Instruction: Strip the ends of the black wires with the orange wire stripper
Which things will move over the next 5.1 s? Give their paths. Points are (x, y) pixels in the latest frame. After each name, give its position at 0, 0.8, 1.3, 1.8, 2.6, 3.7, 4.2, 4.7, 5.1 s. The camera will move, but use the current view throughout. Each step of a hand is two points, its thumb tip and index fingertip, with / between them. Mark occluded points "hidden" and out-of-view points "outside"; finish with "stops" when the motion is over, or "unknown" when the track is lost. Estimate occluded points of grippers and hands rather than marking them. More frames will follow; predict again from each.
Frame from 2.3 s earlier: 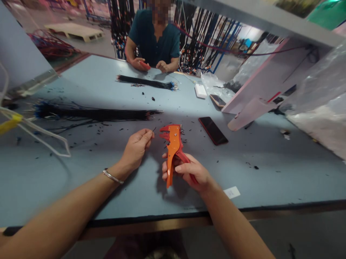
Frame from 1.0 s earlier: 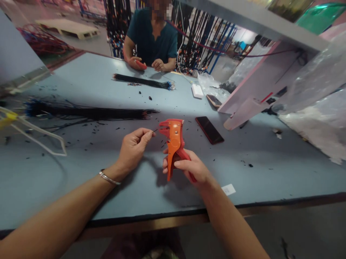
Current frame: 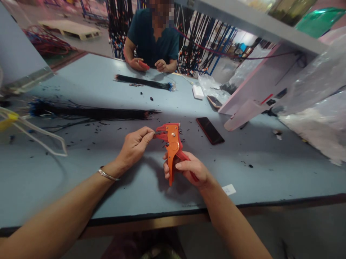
orange wire stripper: (173, 148) (174, 149) (174, 150) (173, 150) (174, 147) (168, 147) (159, 154) (161, 152) (164, 149)
left hand: (154, 133)/(155, 139) (154, 134)/(156, 140) (154, 134)/(156, 140) (154, 134)/(157, 138) (154, 133)/(156, 137) (156, 135)/(156, 140) (154, 135)/(152, 136) (164, 140)/(160, 143) (163, 146)/(161, 143)
right hand: (176, 167)/(165, 158) (171, 167)/(169, 163) (169, 167)/(170, 167) (168, 167)/(169, 169) (167, 163)/(170, 167) (171, 160)/(170, 146) (168, 161)/(167, 148) (169, 159)/(169, 144) (172, 158)/(171, 143)

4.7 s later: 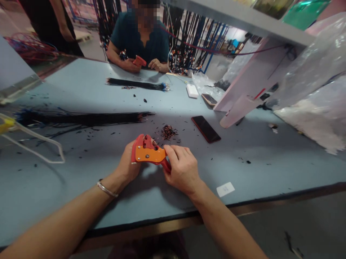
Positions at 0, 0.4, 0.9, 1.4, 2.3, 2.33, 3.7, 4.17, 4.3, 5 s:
orange wire stripper: (156, 155) (159, 152) (165, 148) stops
left hand: (157, 143)/(154, 146) (157, 148)/(155, 146) (155, 147)/(156, 154) (154, 146)/(156, 152) (152, 146)/(153, 152) (152, 146)/(153, 152) (153, 147)/(152, 153) (153, 146)/(154, 148) stops
right hand: (164, 161)/(164, 146) (168, 160)/(166, 144) (161, 166)/(157, 158) (159, 167)/(157, 159) (158, 167)/(158, 163) (158, 167)/(158, 163) (153, 162)/(163, 167) stops

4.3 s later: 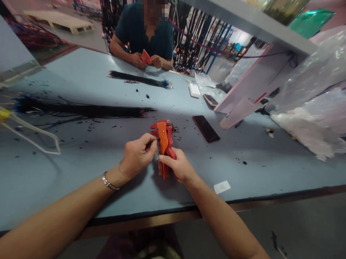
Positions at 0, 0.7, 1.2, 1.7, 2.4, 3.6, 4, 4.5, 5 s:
orange wire stripper: (164, 145) (165, 144) (167, 144) (165, 144) (165, 144) (161, 141) (198, 134) (182, 136) (167, 148)
short black wire: (157, 139) (158, 139) (158, 140) (157, 141) (158, 142) (153, 139) (152, 134) (152, 132) (151, 131)
left hand: (154, 141)/(155, 144) (154, 142)/(155, 146) (155, 142)/(155, 146) (155, 143)/(155, 147) (156, 144)/(156, 148) (156, 140)/(155, 146) (150, 134)/(152, 137) stops
right hand: (157, 156)/(161, 160) (155, 154)/(163, 161) (160, 153)/(164, 161) (164, 161)/(156, 159) (155, 158)/(159, 159) (160, 153)/(164, 155) (195, 140)/(191, 133) (178, 153)/(172, 144) (171, 163)/(161, 159)

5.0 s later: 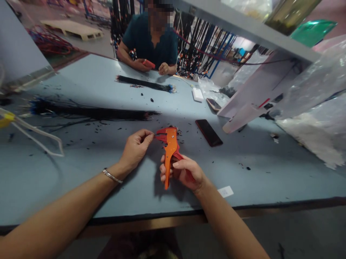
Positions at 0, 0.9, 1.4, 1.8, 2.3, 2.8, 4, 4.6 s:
orange wire stripper: (171, 150) (171, 151) (170, 151) (170, 153) (169, 151) (179, 144) (170, 152) (170, 153)
right hand: (174, 166)/(164, 161) (167, 167)/(164, 165) (165, 167)/(163, 166) (161, 167)/(163, 170) (160, 165)/(162, 169) (178, 159)/(170, 151) (174, 170)/(160, 166) (170, 166)/(163, 166)

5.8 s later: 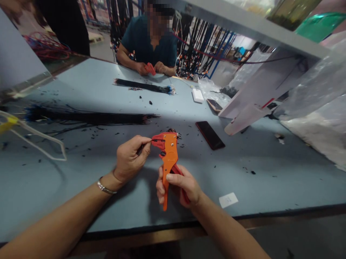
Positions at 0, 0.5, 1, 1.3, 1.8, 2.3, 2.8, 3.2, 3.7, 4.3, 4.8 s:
orange wire stripper: (170, 160) (169, 160) (170, 160) (177, 154) (178, 151) (156, 166) (153, 174) (149, 175) (153, 174) stops
short black wire: (152, 140) (151, 140) (152, 140) (150, 137) (147, 136) stops
left hand: (151, 144)/(153, 145) (150, 144)/(153, 145) (150, 143)/(153, 144) (148, 140)/(150, 143) (146, 137)/(146, 141) stops
right hand: (167, 176)/(161, 177) (164, 178)/(158, 177) (160, 175)/(160, 179) (170, 168)/(165, 168) (169, 172)/(168, 162) (168, 170)/(163, 156) (154, 183)/(159, 167) (151, 197)/(146, 173) (136, 226)/(142, 226) (128, 242)/(133, 245) unknown

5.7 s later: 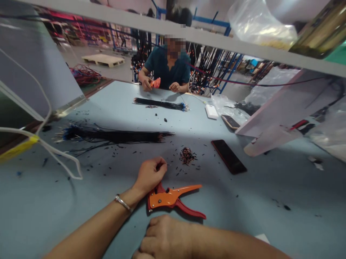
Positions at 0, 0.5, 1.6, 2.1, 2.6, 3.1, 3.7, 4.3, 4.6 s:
orange wire stripper: (170, 199) (170, 199) (170, 199) (168, 199) (171, 199) (217, 177) (216, 180) (212, 173) (196, 191)
short black wire: (167, 163) (163, 158) (163, 158) (163, 156) (162, 156) (161, 154) (166, 156) stops
left hand: (166, 164)/(166, 169) (163, 158)/(162, 165) (164, 158)/(163, 164) (163, 156)/(163, 162) (162, 156)/(162, 162) (161, 154)/(160, 159) (164, 157)/(164, 160) (168, 158)/(168, 162) (166, 158)/(165, 162)
right hand: outside (142, 257)/(138, 251) outside (177, 212)/(165, 192) (185, 215)/(175, 192) (232, 200)/(207, 180) (217, 194)/(199, 169) (212, 194)/(199, 166) (189, 211)/(182, 190)

